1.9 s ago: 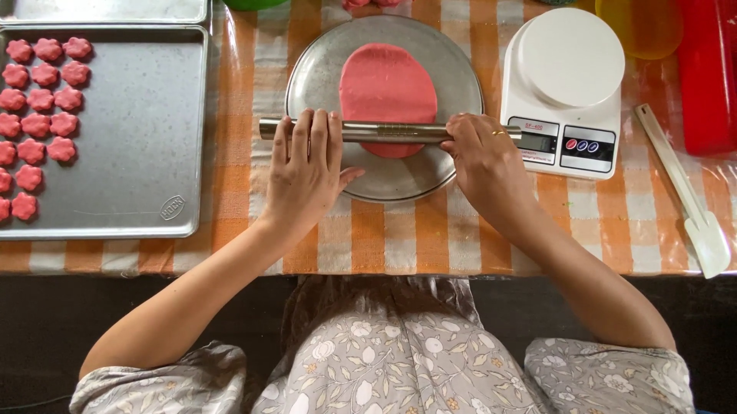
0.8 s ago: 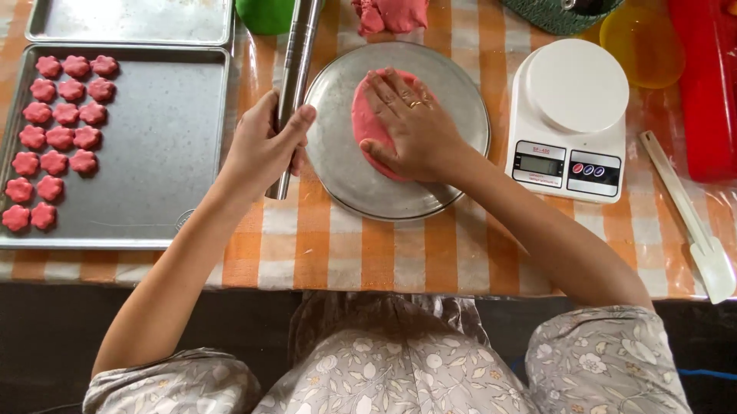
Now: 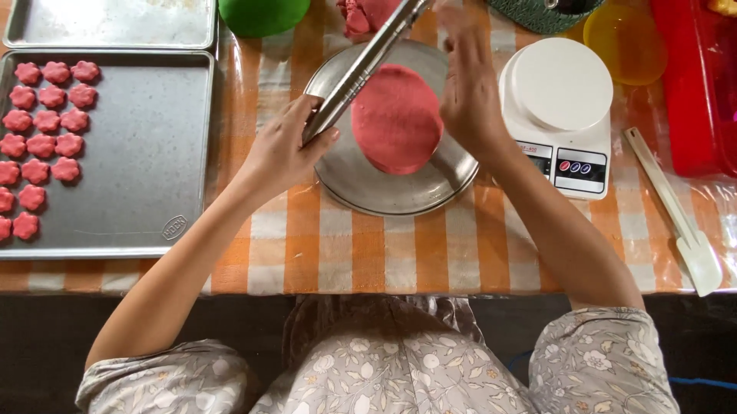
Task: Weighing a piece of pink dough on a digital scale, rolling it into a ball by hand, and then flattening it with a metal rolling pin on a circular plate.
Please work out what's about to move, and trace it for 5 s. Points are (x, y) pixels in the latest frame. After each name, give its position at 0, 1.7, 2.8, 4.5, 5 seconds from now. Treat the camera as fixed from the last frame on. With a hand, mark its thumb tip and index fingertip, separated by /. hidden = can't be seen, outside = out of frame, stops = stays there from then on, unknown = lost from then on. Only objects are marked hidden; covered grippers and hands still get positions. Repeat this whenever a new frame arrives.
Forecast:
metal rolling pin: (363, 69) (392, 83) (390, 136) (390, 92) (392, 76)
right hand: (465, 79)/(440, 19) (441, 44)/(437, 42) (438, 211)/(459, 122) (442, 64)/(453, 35) unknown

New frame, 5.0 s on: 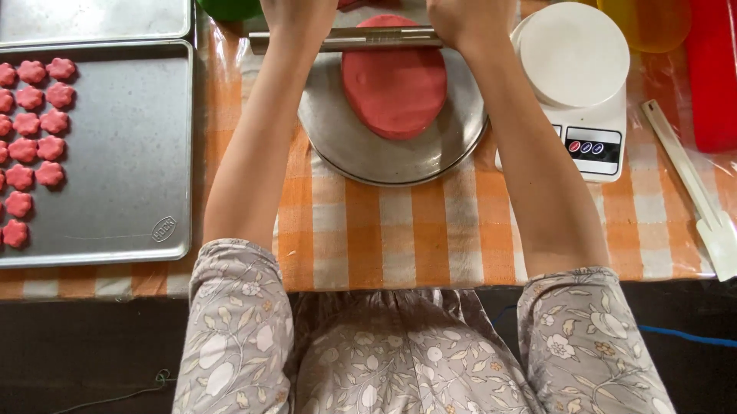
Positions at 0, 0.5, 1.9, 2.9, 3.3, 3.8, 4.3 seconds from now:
metal rolling pin: (383, 59) (385, 42) (383, 102) (385, 132) (384, 145) (374, 144) (399, 70)

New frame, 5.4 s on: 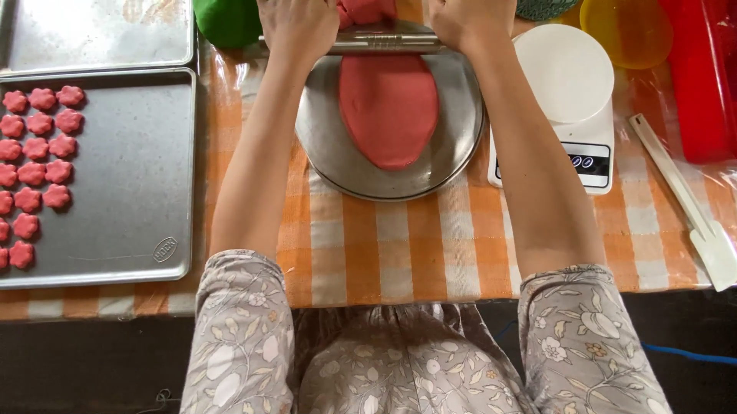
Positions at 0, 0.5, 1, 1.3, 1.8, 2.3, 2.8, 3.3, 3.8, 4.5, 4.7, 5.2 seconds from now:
metal rolling pin: (385, 43) (384, 58) (385, 74) (384, 80) (383, 94) (384, 106) (384, 126) (387, 143) (386, 154) (387, 102) (388, 110) (389, 136)
left hand: (310, 1)/(313, 7) (344, 27)/(336, 22) (359, 176)/(336, 55) (355, 181)/(337, 64) (351, 181)/(332, 84) (351, 205)/(331, 93) (354, 203)/(333, 122) (352, 202)/(337, 136) (352, 198)/(337, 161) (361, 61)/(342, 22) unknown

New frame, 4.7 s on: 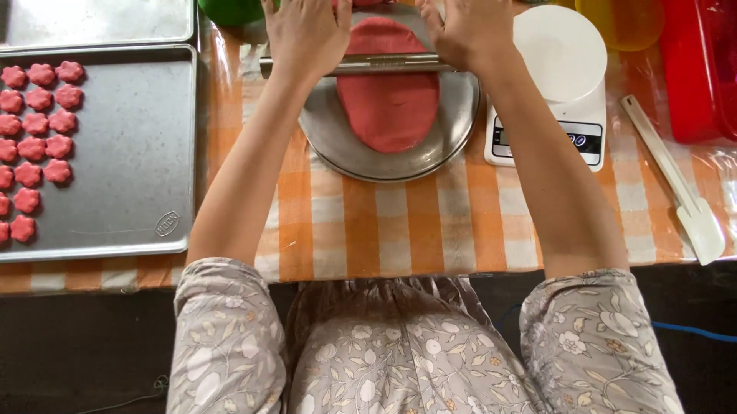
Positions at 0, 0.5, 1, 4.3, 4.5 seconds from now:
metal rolling pin: (388, 90) (389, 115) (388, 119) (382, 33) (380, 41)

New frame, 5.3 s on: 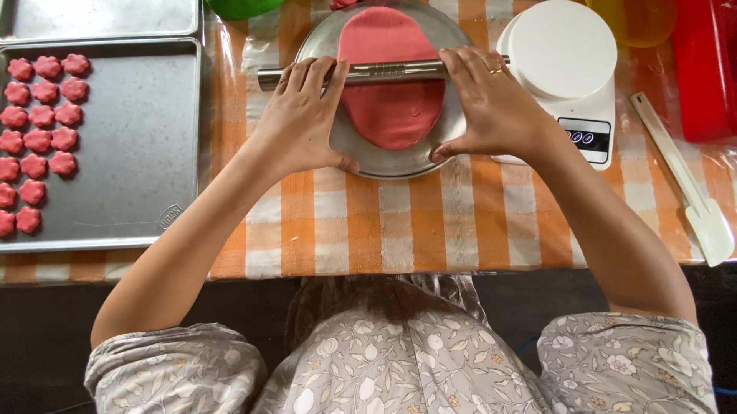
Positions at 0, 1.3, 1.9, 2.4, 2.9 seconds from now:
metal rolling pin: (385, 71) (389, 128) (389, 134) (387, 141) (387, 145)
left hand: (358, 174)/(345, 61) (357, 169)/(349, 127) (344, 146)/(343, 124) (336, 145)/(345, 145) (347, 154)/(348, 137)
right hand: (433, 164)/(440, 53) (448, 133)/(453, 113) (449, 135)/(449, 118) (443, 161)/(451, 131) (440, 148)/(447, 129)

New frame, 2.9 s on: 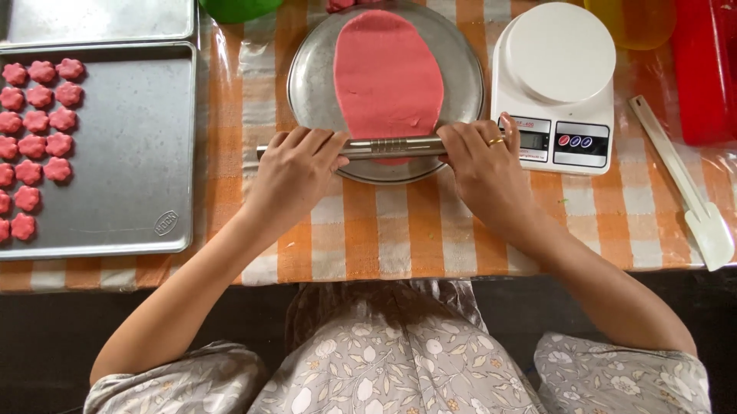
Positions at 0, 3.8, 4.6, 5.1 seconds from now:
metal rolling pin: (383, 147) hidden (380, 59) (377, 40)

